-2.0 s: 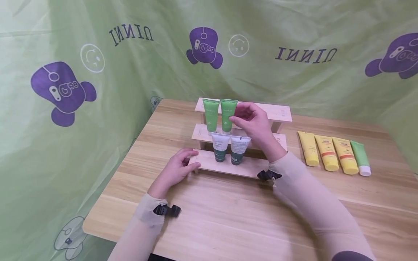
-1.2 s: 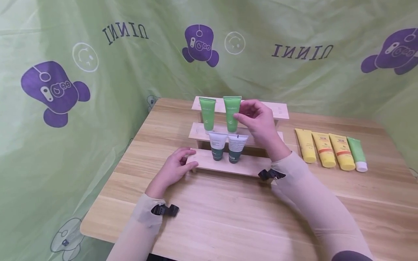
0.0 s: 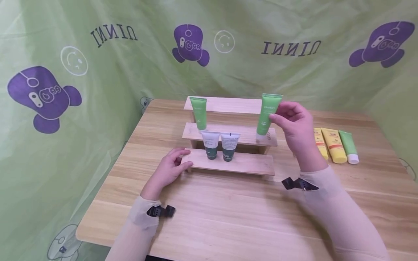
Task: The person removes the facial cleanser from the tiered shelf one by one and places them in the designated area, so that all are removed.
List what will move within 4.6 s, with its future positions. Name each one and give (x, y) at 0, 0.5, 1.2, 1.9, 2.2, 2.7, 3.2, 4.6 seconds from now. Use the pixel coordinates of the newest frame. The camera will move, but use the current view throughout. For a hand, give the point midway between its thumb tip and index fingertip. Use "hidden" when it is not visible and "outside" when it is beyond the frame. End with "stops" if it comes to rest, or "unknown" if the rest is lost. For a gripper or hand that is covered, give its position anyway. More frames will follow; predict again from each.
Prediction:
green cleanser tube with white cap: (268, 115) (306, 122) (361, 131) (369, 138) (365, 140) (360, 145) (360, 149) (360, 149)
right hand: (275, 112) (314, 119) (371, 129) (375, 132) (371, 133) (371, 137) unknown

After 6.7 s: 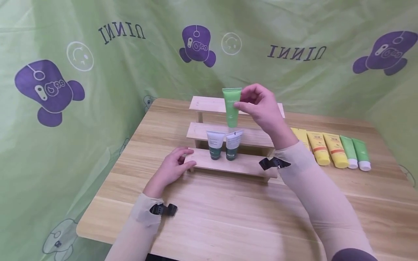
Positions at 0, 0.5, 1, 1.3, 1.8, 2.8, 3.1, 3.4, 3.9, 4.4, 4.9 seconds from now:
green cleanser tube with white cap: (232, 109) (265, 115) (297, 127) (308, 142) (314, 164) (310, 182) (312, 184) stops
right hand: (238, 100) (273, 105) (307, 120) (318, 135) (322, 156) (313, 169) (315, 171) (318, 166) (278, 159) (251, 146) (242, 139)

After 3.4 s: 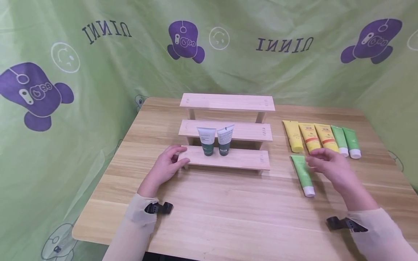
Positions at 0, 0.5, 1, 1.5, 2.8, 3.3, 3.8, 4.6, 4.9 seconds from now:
white and dark green cleanser tube: (225, 141) (225, 141) (225, 141) (224, 140) (251, 150) (294, 152) (329, 158) (322, 170) (320, 173)
right hand: (309, 157) (269, 153) (242, 141) (233, 134) (262, 139) (309, 141) (345, 146) (331, 154) (325, 157)

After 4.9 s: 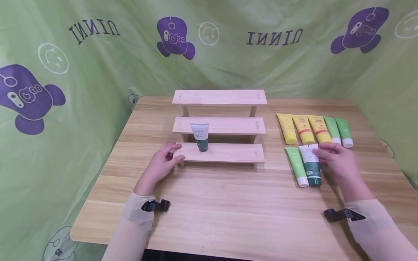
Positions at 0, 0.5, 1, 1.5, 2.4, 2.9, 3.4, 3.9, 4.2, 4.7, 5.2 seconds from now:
white and dark green cleanser tube: (201, 137) (201, 137) (201, 137) (201, 137) (201, 137) (201, 137) (201, 137) (209, 138) (223, 139) (268, 136) (331, 139)
right hand: (317, 148) (318, 152) (320, 151) (283, 145) (215, 136) (208, 132) (206, 131) (214, 131) (230, 132) (279, 131) (344, 137)

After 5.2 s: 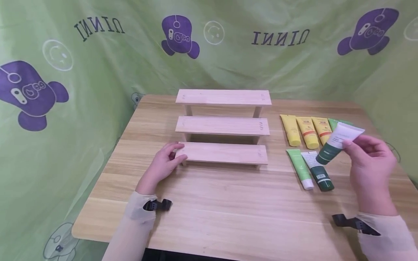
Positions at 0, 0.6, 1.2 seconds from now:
white and dark green cleanser tube: (336, 142) (338, 158) (331, 168)
right hand: (350, 140) (348, 148) (336, 156)

